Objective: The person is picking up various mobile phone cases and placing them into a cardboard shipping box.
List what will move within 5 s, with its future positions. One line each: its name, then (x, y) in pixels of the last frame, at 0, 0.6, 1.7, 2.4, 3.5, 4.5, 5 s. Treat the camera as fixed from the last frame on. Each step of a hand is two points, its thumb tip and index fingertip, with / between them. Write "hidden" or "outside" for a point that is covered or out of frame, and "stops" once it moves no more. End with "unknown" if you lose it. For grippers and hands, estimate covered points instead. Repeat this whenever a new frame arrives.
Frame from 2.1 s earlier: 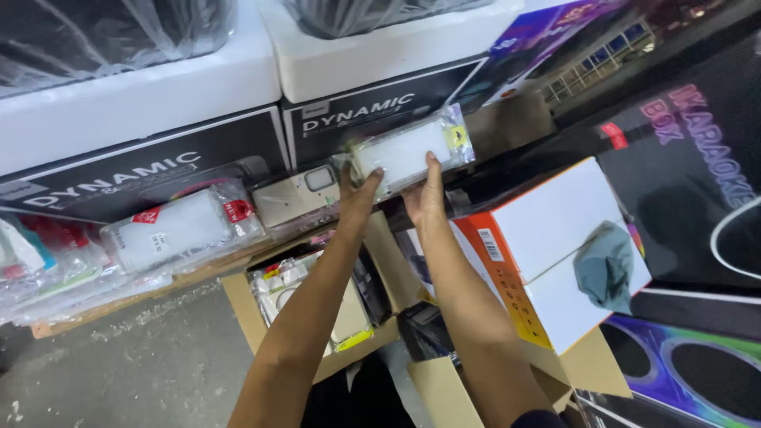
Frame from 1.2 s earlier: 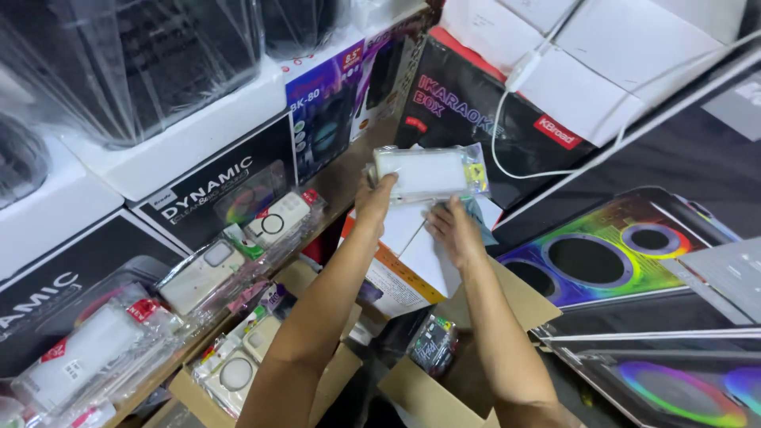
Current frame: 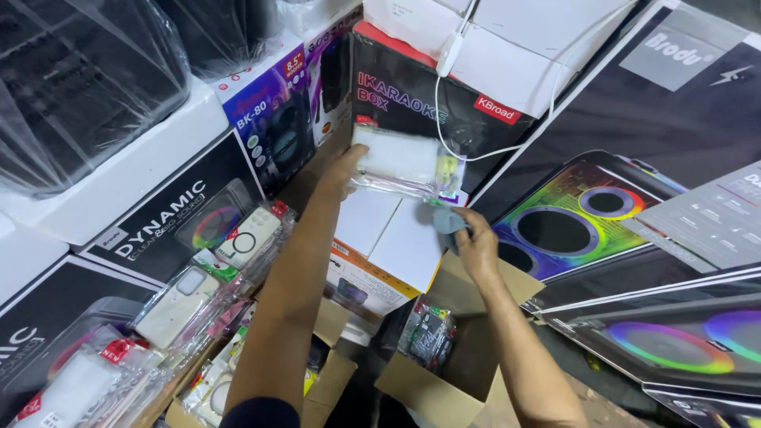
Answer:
gray-green cleaning cloth: (448, 224) (424, 235) (471, 217) (385, 236) (457, 220) (414, 228) (421, 230)
clear case in yellow-label packet: hidden hidden (384, 227) (375, 255) (393, 252) (345, 268) (468, 329)
left hand: (369, 149)/(355, 150) (347, 149)/(337, 143) (346, 231)/(331, 229) (356, 271)/(343, 266) (359, 262)/(351, 258) (308, 319)/(304, 317) (450, 356)/(433, 336)
right hand: (460, 233)/(452, 212) (430, 246)/(426, 226) (469, 215)/(468, 207) (393, 248)/(388, 231) (454, 235)/(465, 216) (426, 258)/(423, 244) (485, 345)/(490, 326)

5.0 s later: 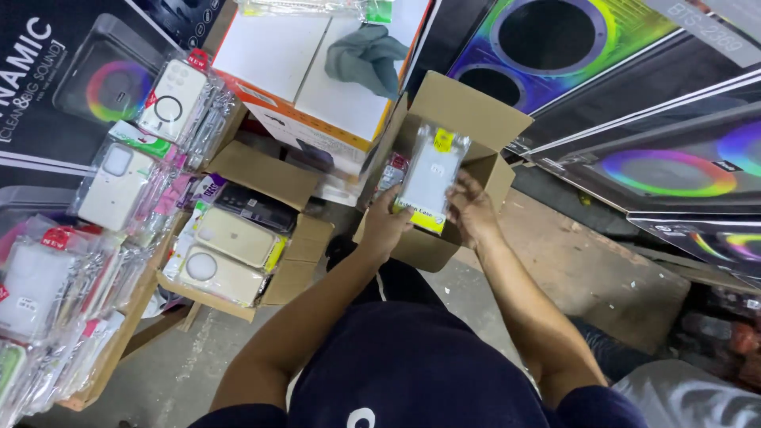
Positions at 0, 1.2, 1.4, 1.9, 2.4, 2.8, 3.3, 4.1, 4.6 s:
gray-green cleaning cloth: (367, 59) (347, 62) (349, 63) (392, 120) (362, 58) (366, 71) (457, 35) (365, 55) (361, 65)
clear case in yellow-label packet: (430, 176) (386, 188) stops
cream-edged clear case in silvery packet: outside outside outside (334, 50) (331, 91) (333, 91) (341, 80) (313, 116) (402, 126)
left hand: (411, 206)/(396, 189) (274, 18)/outside outside (299, 80)/(301, 54) (309, 129)/(313, 99) (313, 128)/(316, 103) (309, 125)/(302, 93) (278, 148)/(268, 125) (404, 196)/(409, 175)
right hand: (450, 190)/(457, 170) (349, 77)/(355, 38) (342, 87)/(333, 69) (392, 118)/(377, 98) (378, 82)/(360, 47) (374, 98)/(360, 72) (458, 64)/(451, 38) (380, 68)/(365, 44) (415, 155)/(405, 149)

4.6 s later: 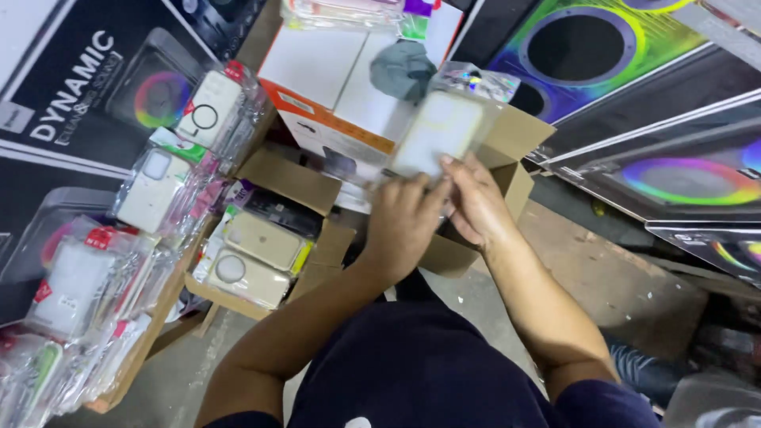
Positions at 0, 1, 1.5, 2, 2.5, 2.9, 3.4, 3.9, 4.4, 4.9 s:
gray-green cleaning cloth: (401, 69) (401, 69) (401, 69) (382, 93) (408, 93) (398, 76) (436, 86) (457, 83) (394, 87) (392, 89)
cream-edged clear case in silvery packet: (440, 133) (449, 195) (431, 203) stops
purple case in UKC packet: outside outside outside outside (375, 99) (371, 106) (386, 102) (383, 122) (369, 131) (299, 129)
left hand: (442, 201)/(449, 181) (428, 220)/(428, 204) (338, 48)/(344, 14) (336, 13)/outside (368, 135)/(362, 118) (353, 139)/(359, 121) (355, 135)/(365, 117) (346, 135)/(340, 111) (336, 134)/(327, 123) (279, 173)/(268, 142)
right hand: (451, 162)/(440, 156) (471, 222)/(470, 219) (434, 123)/(427, 98) (389, 115)/(377, 96) (424, 115)/(419, 99) (406, 90)/(396, 74) (446, 113)/(436, 85) (458, 110)/(452, 88) (411, 104)/(398, 82) (401, 102)/(396, 87)

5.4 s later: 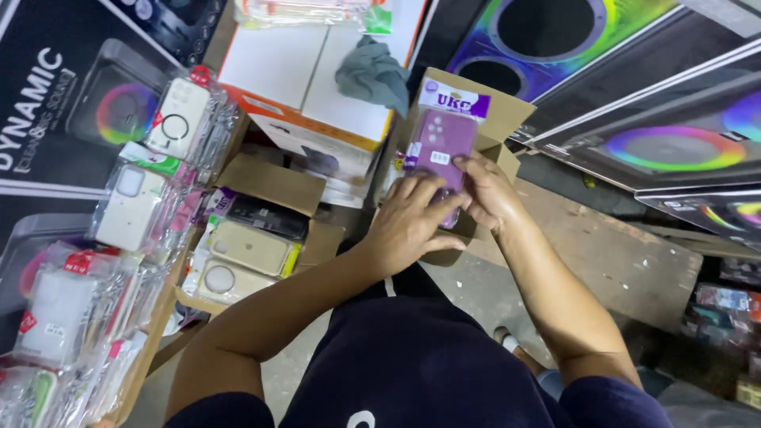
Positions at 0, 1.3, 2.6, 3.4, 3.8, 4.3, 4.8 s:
gray-green cleaning cloth: (372, 75) (372, 75) (305, 109) (387, 78) (448, 42) (359, 83) (359, 83)
purple case in UKC packet: (442, 149) hidden hidden (424, 207) stops
pink case in red-label packet: outside outside (361, 98) (345, 110) (351, 112) (337, 134) (275, 139)
left hand: (462, 235)/(457, 191) (375, 124)/(378, 113) (354, 159)/(335, 128) (330, 147)/(334, 123) (323, 133)/(311, 108) (311, 142)/(300, 131) (260, 180)/(250, 157)
right hand: (460, 161)/(451, 148) (443, 132)/(435, 108) (319, 115)/(304, 100) (402, 95)/(387, 72) (446, 66)/(443, 42) (365, 104)/(348, 83) (364, 95)/(357, 76)

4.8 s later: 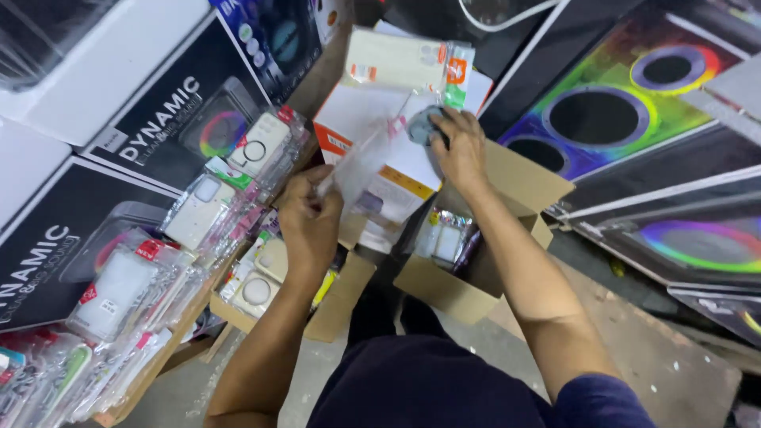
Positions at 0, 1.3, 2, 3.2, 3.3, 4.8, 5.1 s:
gray-green cleaning cloth: (424, 126) (417, 127) (417, 128) (390, 136) (406, 132) (425, 112) (384, 148)
pink case in red-label packet: (363, 160) (473, 227) (454, 236) stops
cream case in orange-label packet: (404, 61) (404, 61) (408, 49) (428, 137) (425, 136) (401, 163) (413, 142)
left hand: (337, 194)/(334, 172) (451, 250)/(457, 228) (375, 81)/(386, 57) (397, 173)/(397, 164) (397, 171)/(401, 158) (380, 167)/(371, 154) (376, 171)/(369, 155)
right hand: (432, 138)/(430, 120) (493, 254)/(496, 253) (417, 142)/(412, 120) (398, 145)/(386, 127) (411, 147)/(401, 126) (426, 130)/(423, 112) (394, 174)/(384, 155)

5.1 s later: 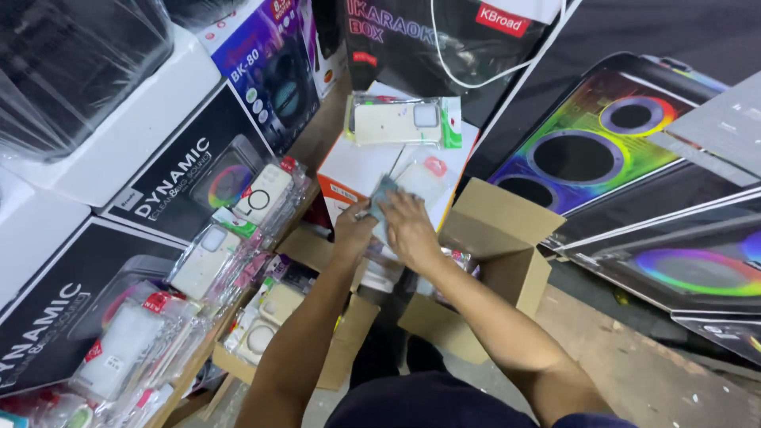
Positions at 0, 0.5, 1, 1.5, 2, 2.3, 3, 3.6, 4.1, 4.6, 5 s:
gray-green cleaning cloth: (383, 196) (415, 171) (420, 165) (420, 165) (420, 165) (420, 165) (410, 171) (372, 182) (401, 191) (483, 158) (382, 212)
cream case in orange-label packet: (410, 190) (380, 218) (420, 212) (482, 260) (456, 249) (453, 261) stops
cream case in green-label packet: (403, 120) (403, 120) (403, 120) (403, 120) (403, 120) (403, 120) (402, 117) (415, 173) (411, 180) (430, 187) (417, 189)
left hand: (376, 217)/(369, 203) (350, 230)/(340, 222) (436, 260)/(437, 250) (462, 278)/(449, 263) (440, 279)/(433, 262) (424, 239)/(428, 239) (365, 141)/(382, 123) (394, 221)/(389, 207) (389, 209)/(393, 201) (393, 210)/(398, 194) (372, 215)/(369, 204)
right hand: (394, 220)/(384, 203) (425, 185)/(412, 169) (453, 222)/(438, 219) (490, 266)/(488, 261) (468, 279)/(475, 273) (480, 237)/(476, 225) (414, 188)/(405, 172) (386, 197)/(373, 183) (409, 213)/(399, 189) (487, 179)/(482, 163) (392, 226)/(382, 204)

